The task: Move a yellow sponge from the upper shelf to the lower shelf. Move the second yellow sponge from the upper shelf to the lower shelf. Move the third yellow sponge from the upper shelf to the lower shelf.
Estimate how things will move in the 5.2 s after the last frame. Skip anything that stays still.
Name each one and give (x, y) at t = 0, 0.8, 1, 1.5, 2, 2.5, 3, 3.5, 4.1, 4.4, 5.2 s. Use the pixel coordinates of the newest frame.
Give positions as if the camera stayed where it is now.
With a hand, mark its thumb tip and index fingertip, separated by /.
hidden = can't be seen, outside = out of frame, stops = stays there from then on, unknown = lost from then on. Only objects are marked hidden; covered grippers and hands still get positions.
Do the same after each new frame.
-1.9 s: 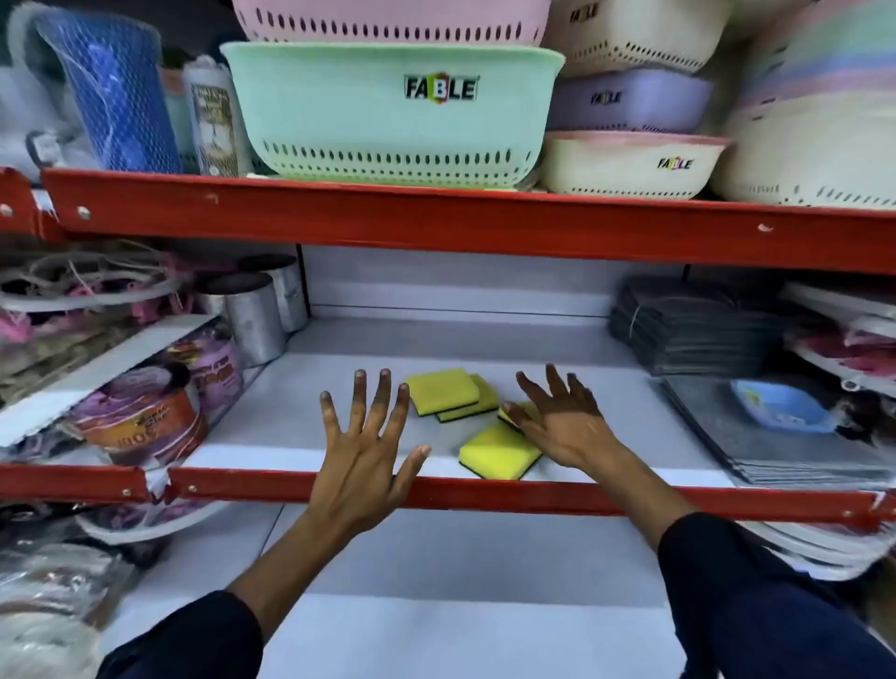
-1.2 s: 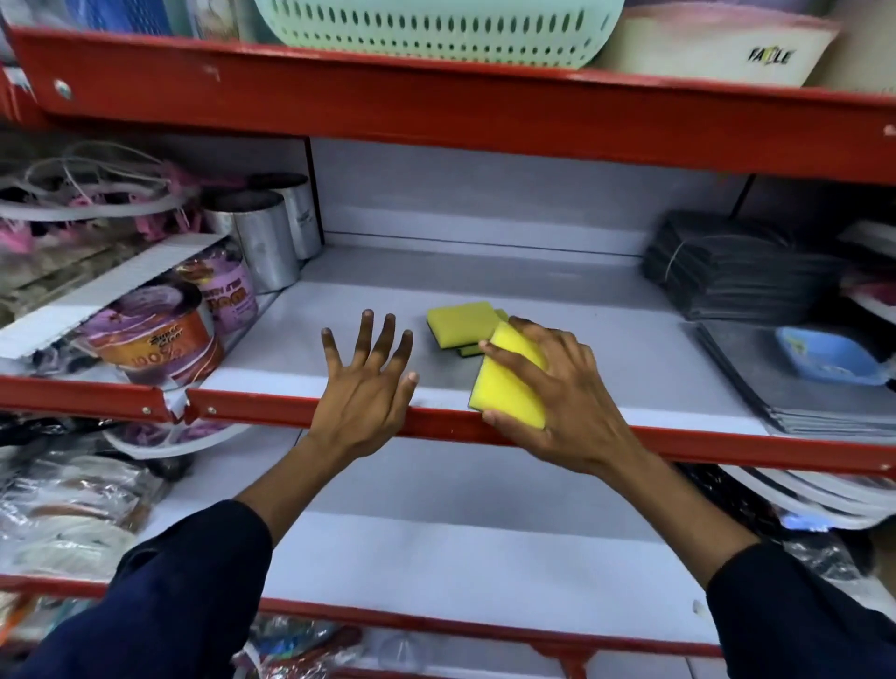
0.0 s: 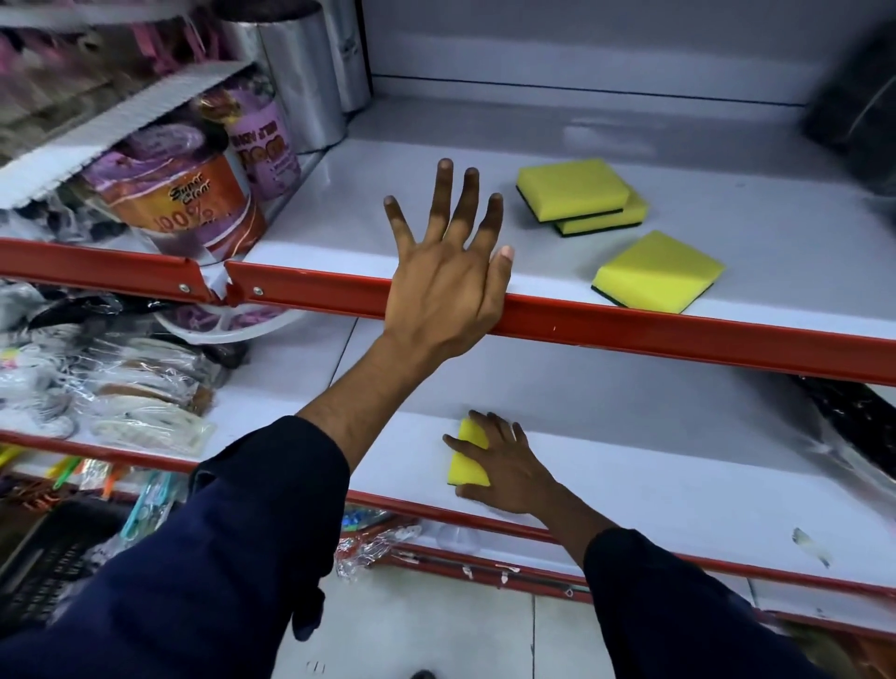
yellow sponge: (657, 273) (657, 273) (644, 270) (672, 238) (629, 275) (655, 266) (559, 461) (537, 468) (550, 474) stops
yellow sponge: (571, 189) (571, 189) (571, 189) (571, 189) (571, 189) (571, 189) (571, 189) (571, 189) (571, 189) (571, 189) (602, 170)
right hand: (455, 490)/(449, 435) (604, 242)/(618, 186) (603, 270)/(636, 206) (637, 261)/(638, 191) (592, 296)/(594, 245) (602, 328)/(602, 241) (542, 505)/(526, 450) (518, 501)/(514, 447) (565, 338)/(568, 249) (609, 195)/(644, 132) (570, 234)/(598, 119)

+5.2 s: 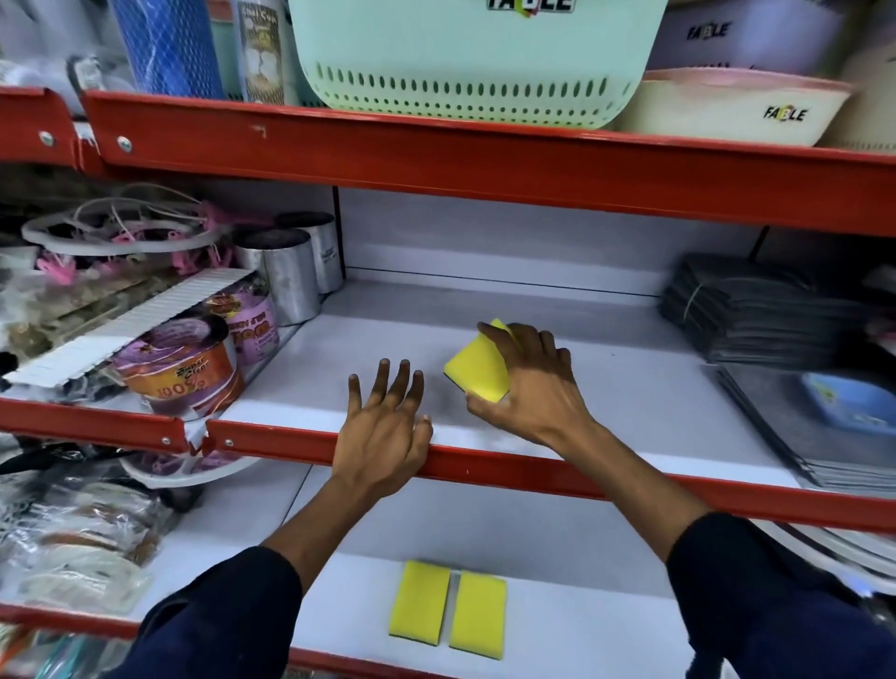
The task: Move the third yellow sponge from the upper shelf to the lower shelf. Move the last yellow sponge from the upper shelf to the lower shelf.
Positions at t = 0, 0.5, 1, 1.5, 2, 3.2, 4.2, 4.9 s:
yellow sponge: (483, 364) (547, 566) (547, 621) (549, 634) stops
yellow sponge: (509, 381) (509, 381) (509, 381) (509, 381) (509, 381) (557, 440) (609, 639) (608, 645)
left hand: (424, 415)/(418, 371) (424, 419)/(417, 376) (421, 417)/(426, 378) (421, 420)/(427, 382) (425, 422)/(424, 379) (423, 422)/(417, 380) (422, 422)/(417, 383) (520, 555)/(510, 485)
right hand: (470, 403)/(485, 328) (555, 619)/(517, 545) (553, 671)/(528, 594) (526, 630)/(503, 566) (516, 429)/(515, 380) (556, 497)/(546, 392) outside/(595, 590) (606, 644)/(602, 572)

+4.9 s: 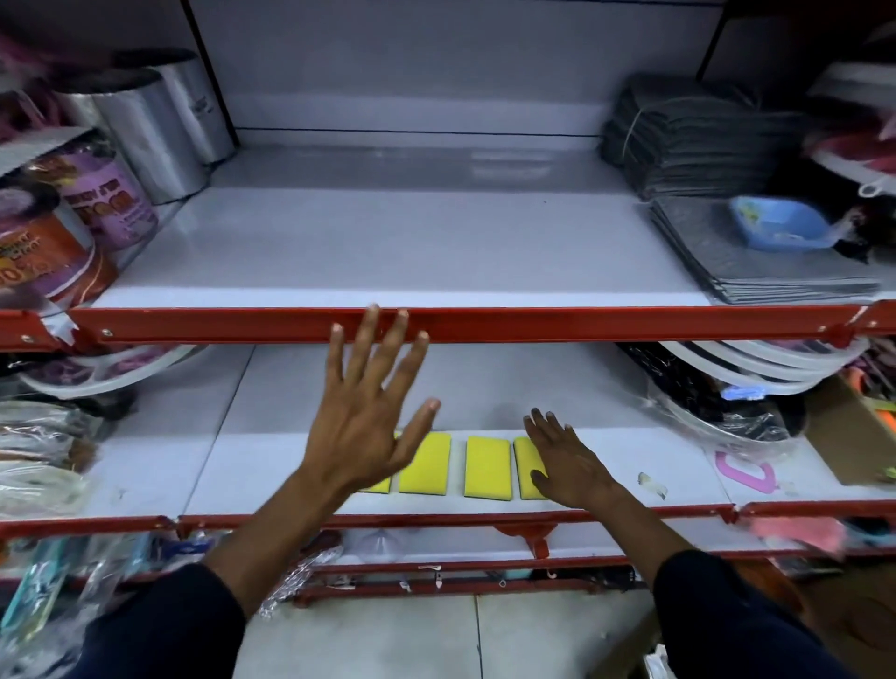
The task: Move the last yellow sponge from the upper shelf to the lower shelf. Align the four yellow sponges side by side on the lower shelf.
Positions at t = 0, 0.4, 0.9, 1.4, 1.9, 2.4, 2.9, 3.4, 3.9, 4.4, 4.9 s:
yellow sponge: (377, 479) (377, 479) (377, 479) (377, 479) (377, 479) (377, 479) (377, 479) (377, 479) (376, 463) (397, 483) (404, 483)
yellow sponge: (426, 463) (426, 463) (426, 463) (426, 463) (426, 463) (428, 463) (444, 483) (455, 482) stops
left hand: (433, 398)/(421, 336) (489, 487)/(489, 452) (482, 475)/(497, 446) (495, 484)/(499, 458) (503, 492)/(505, 466) (422, 476)/(438, 429) (447, 493)/(450, 450) (463, 492)/(460, 451) (372, 478)/(387, 429) (396, 491)/(403, 452) (405, 495)/(412, 458)
right hand: (535, 468)/(533, 412) (548, 475)/(533, 434) (544, 472)/(528, 440) (539, 490)/(529, 448) (536, 499)/(529, 450) (512, 482)/(527, 456) (510, 485)/(526, 455) (510, 486)/(527, 455) (503, 486)/(520, 457) stops

